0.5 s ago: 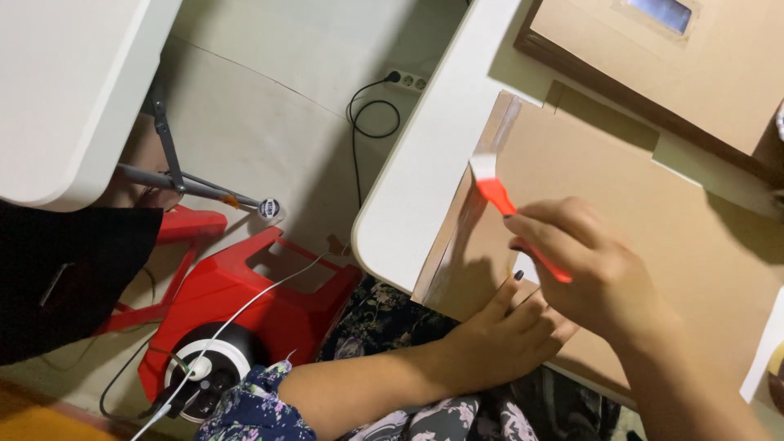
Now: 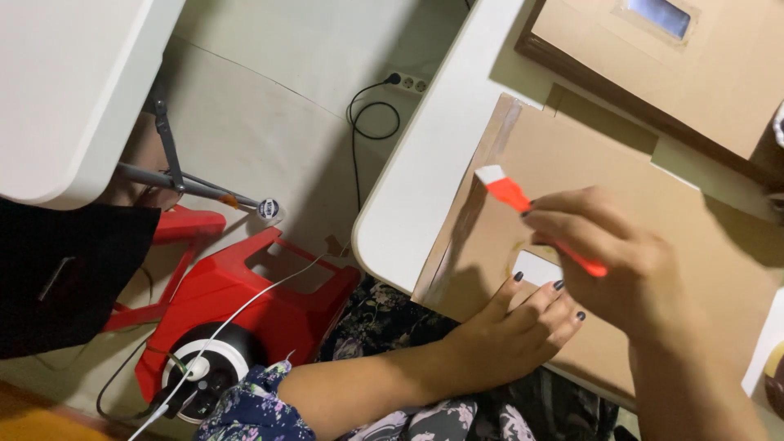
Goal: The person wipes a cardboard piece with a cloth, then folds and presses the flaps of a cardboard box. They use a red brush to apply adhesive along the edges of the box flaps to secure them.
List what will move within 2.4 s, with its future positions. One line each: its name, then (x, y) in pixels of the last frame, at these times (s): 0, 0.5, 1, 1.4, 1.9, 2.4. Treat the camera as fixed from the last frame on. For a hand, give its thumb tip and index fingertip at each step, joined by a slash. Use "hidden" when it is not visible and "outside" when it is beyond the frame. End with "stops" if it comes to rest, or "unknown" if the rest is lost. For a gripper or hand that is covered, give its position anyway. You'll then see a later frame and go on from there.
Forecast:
red brush with white bristles: (534, 217) (496, 298) (535, 188) (527, 219) (516, 237) (485, 266)
left hand: (559, 338)/(577, 315) (528, 325)/(539, 325) (552, 344)/(576, 316) (562, 328)/(575, 316) (552, 327)/(570, 316) (539, 322)/(552, 332)
right hand: (534, 232)/(524, 227) (506, 328)/(493, 310) (548, 170)/(546, 172) (528, 211)/(532, 210) (518, 230)/(517, 233) (481, 260)/(485, 258)

